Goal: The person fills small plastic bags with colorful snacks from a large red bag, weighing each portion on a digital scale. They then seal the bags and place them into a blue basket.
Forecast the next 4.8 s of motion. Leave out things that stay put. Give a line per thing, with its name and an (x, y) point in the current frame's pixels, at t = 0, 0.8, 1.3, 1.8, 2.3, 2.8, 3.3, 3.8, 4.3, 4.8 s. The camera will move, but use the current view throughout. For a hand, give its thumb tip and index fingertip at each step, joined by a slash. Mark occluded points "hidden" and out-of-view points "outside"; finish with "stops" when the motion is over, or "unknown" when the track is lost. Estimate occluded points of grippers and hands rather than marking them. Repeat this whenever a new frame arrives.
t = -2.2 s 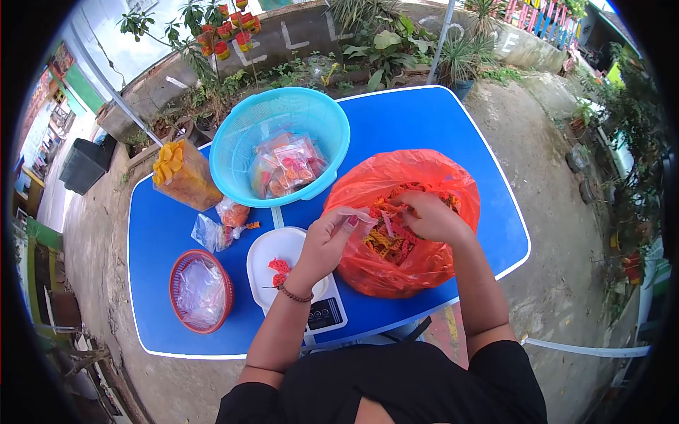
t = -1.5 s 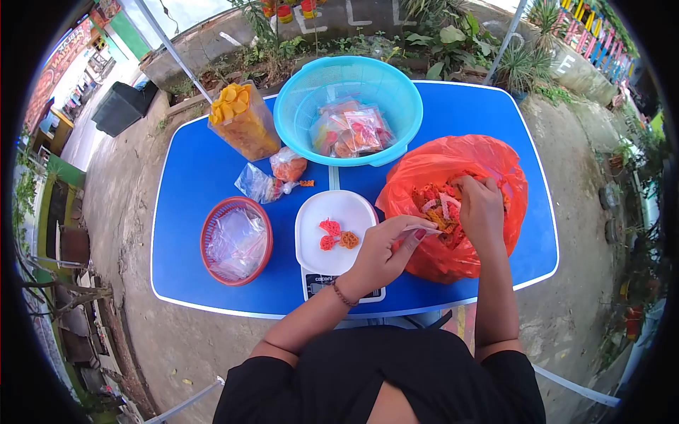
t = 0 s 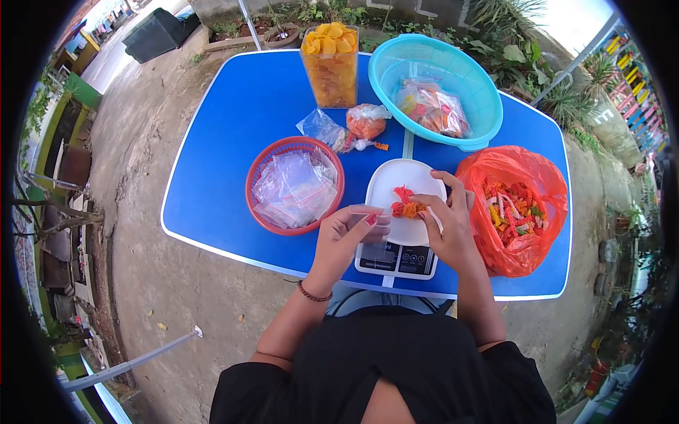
small clear zip bag: (373, 229) (390, 235) (389, 229) (378, 228) (390, 234) (391, 225) (390, 234) (399, 239) (400, 237) (406, 236)
red lattice snack piece: (398, 210) (398, 210) (398, 210) (407, 203) (401, 217) (385, 225) (387, 236) (395, 243) (395, 243) hidden
red lattice snack piece: (403, 194) (403, 194) (403, 194) (403, 194) (403, 194) (403, 194) (427, 194) (407, 220) (402, 223) (403, 226)
small orange chip: (421, 208) (409, 217) (380, 249) (384, 248) (389, 248) (387, 246) (384, 249) (390, 252) (397, 255) (407, 255)
left hand: (369, 216)/(380, 211) (401, 230)/(397, 219) (381, 207)/(394, 206) (386, 219)/(383, 209) (398, 227)/(396, 213) (383, 211)/(395, 207) (393, 221)/(396, 213) (399, 226)/(405, 216) (395, 221)/(404, 209) (408, 237)/(410, 214)
right hand: (430, 212)/(420, 195) (419, 221)/(420, 208) (426, 217)/(421, 201) (412, 211)/(410, 198) (417, 221)/(417, 214) (419, 199)/(417, 190) (429, 196)/(431, 187) (416, 219)/(422, 213) (412, 236)/(412, 229) (422, 225)/(420, 220)

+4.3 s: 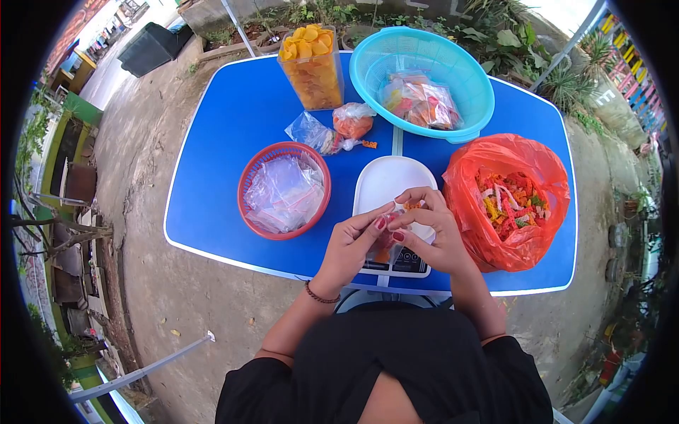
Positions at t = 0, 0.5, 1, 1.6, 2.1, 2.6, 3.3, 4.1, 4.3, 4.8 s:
small clear zip bag: (386, 237) (393, 236) (396, 237) (401, 236) (378, 235) (389, 244) (394, 251) (394, 247) stops
red lattice snack piece: (383, 243) hidden hidden (390, 250) (374, 250) (386, 254) (387, 262) (386, 257) stops
red lattice snack piece: (389, 223) (391, 225) (397, 229) (400, 242) (381, 243) (393, 250) (398, 259) (396, 253) stops
round orange lattice snack piece: (412, 206) (412, 206) (412, 206) (412, 206) (411, 205) (410, 206) (396, 242) (392, 247) (391, 243) (390, 242)
small orange chip: (384, 255) (394, 255) (394, 257) (402, 257) (382, 260) (386, 263) (391, 269) (391, 263) (395, 262) (395, 260)
left hand: (380, 221)/(391, 208) (394, 237)/(397, 213) (389, 227)/(400, 222) (390, 226)/(405, 224) (377, 219)/(390, 213) (393, 235)/(398, 231) (401, 237)/(405, 239) (390, 223)/(405, 235) (387, 219)/(404, 223) (387, 216)/(404, 232)
right hand: (398, 236)/(397, 228) (408, 224)/(405, 219) (409, 228)/(408, 216) (410, 236)/(406, 220) (421, 214)/(416, 200) (415, 214)/(416, 199) (411, 236)/(410, 230) (406, 241)/(411, 231) (414, 231)/(416, 223) (408, 237)/(406, 227)

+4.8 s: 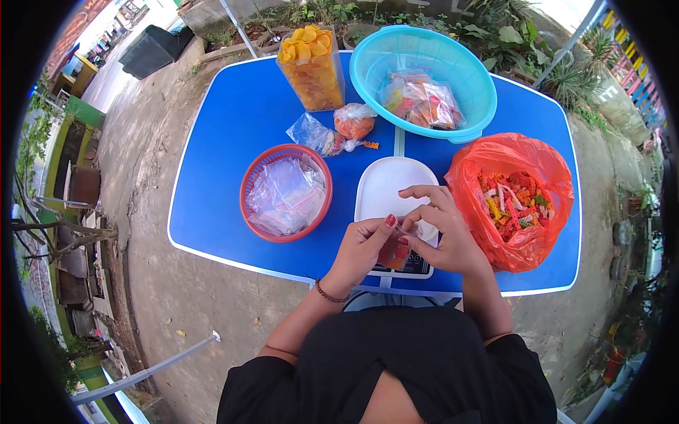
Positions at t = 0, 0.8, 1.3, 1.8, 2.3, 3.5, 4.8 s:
small clear zip bag: (395, 247) (397, 232) (400, 241) (403, 244) (405, 212) (429, 100) (429, 100)
small clear zip bag: hidden hidden hidden hidden hidden (300, 199) (419, 205)
red lattice snack piece: (387, 255) (390, 239) (394, 235) (397, 232) (401, 228) hidden hidden
red lattice snack piece: (400, 251) (403, 234) (408, 230) (413, 225) (418, 221) hidden hidden
round orange lattice snack piece: (392, 245) (396, 225) (400, 217) (404, 210) (407, 203) hidden hidden
small orange chip: (397, 263) (403, 246) (407, 243) (410, 241) (413, 239) hidden hidden
left hand: (389, 218)/(406, 234) (386, 220)/(388, 216) (396, 237)/(399, 231) (396, 240)/(396, 235) (394, 224)/(383, 205) (305, 213)/(301, 186) (412, 210)/(414, 203)
right hand: (410, 240)/(407, 229) (415, 220)/(420, 217) (415, 238)/(418, 234) (426, 240)/(424, 235) (417, 235)/(435, 202) (323, 199)/(311, 185) (429, 210)/(431, 194)

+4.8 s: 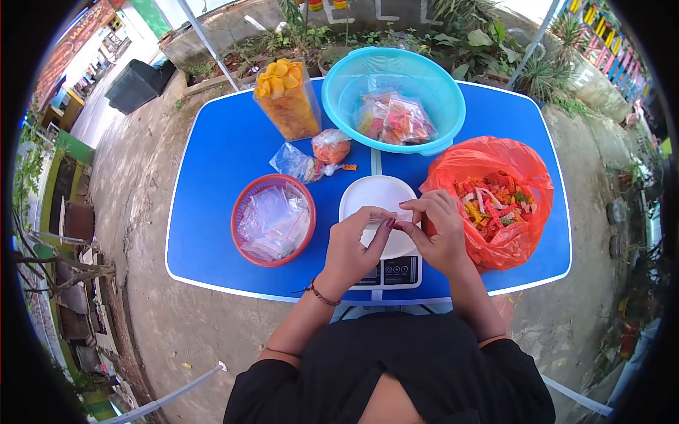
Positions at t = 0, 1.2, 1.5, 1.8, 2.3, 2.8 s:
small clear zip bag: (395, 218) (472, 260) (473, 266) (470, 265) (478, 263) (475, 269)
left hand: (389, 224)/(390, 217) (469, 261)/(472, 256) (472, 269)/(466, 267) (466, 269)/(466, 265) (474, 264)/(475, 260) (475, 272)/(472, 269)
right hand: (404, 221)/(404, 207) (488, 252)/(501, 242) (494, 263)/(502, 258) (482, 240)/(478, 226) (504, 222)/(500, 208) (513, 231)/(507, 219)

